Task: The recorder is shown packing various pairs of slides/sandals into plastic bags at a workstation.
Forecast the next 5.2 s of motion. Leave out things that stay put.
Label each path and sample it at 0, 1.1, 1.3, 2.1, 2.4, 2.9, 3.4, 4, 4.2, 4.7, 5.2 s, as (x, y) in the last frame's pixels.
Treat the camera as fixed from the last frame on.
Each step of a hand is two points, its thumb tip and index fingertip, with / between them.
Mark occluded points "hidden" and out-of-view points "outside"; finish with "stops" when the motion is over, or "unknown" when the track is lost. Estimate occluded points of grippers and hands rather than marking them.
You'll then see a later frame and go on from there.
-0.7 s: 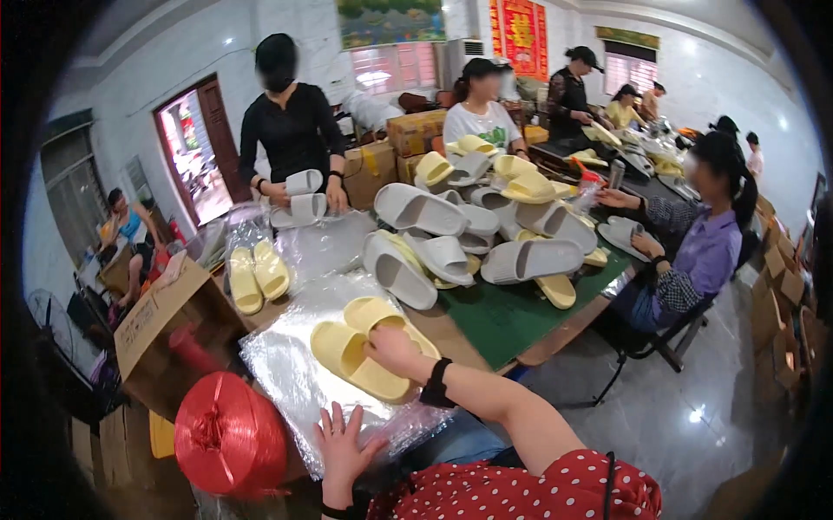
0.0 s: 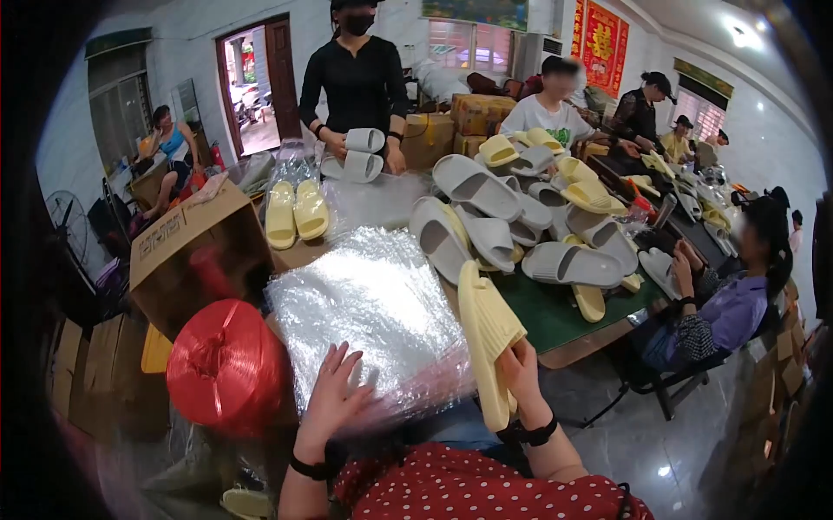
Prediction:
pair of yellow slides: (489, 341) (421, 392) (397, 370) (348, 328) (348, 328) (348, 328) (348, 328) (348, 328) (348, 328) (348, 328) (359, 327)
left hand: (367, 387)/(353, 353) (388, 372)/(394, 346) (407, 382)/(417, 357) (345, 410)/(315, 371) (352, 415)/(329, 376) (320, 428)/(319, 399) (329, 405)/(334, 402) (352, 378)/(343, 354) (375, 379)/(366, 350) (376, 384)/(366, 354) (354, 376)/(318, 349)
right hand: (496, 341)/(491, 330) (438, 391)/(453, 388) (415, 373)/(424, 369) (452, 393)/(447, 389) (462, 347)/(468, 319) (477, 364)/(459, 345) (463, 355)/(460, 354) (450, 332)/(463, 340) (448, 330)/(457, 320) (394, 355)/(393, 328) (427, 321)/(427, 313)

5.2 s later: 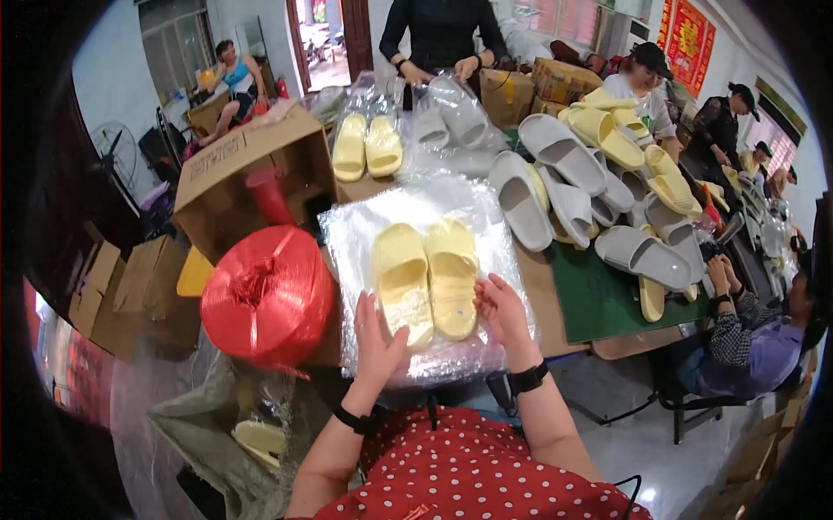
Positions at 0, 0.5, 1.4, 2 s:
pair of yellow slides: (426, 279) (435, 283) (429, 285) (170, 325)
clear plastic bag: (426, 273) (428, 273) (444, 270) (191, 308)
left hand: (402, 329)/(369, 295) (405, 324)/(377, 290) (404, 359)/(409, 325) (212, 398)/(198, 384)
right hand: (488, 284)/(488, 276) (483, 293)/(490, 280) (477, 331)/(498, 294) (460, 335)/(468, 303)

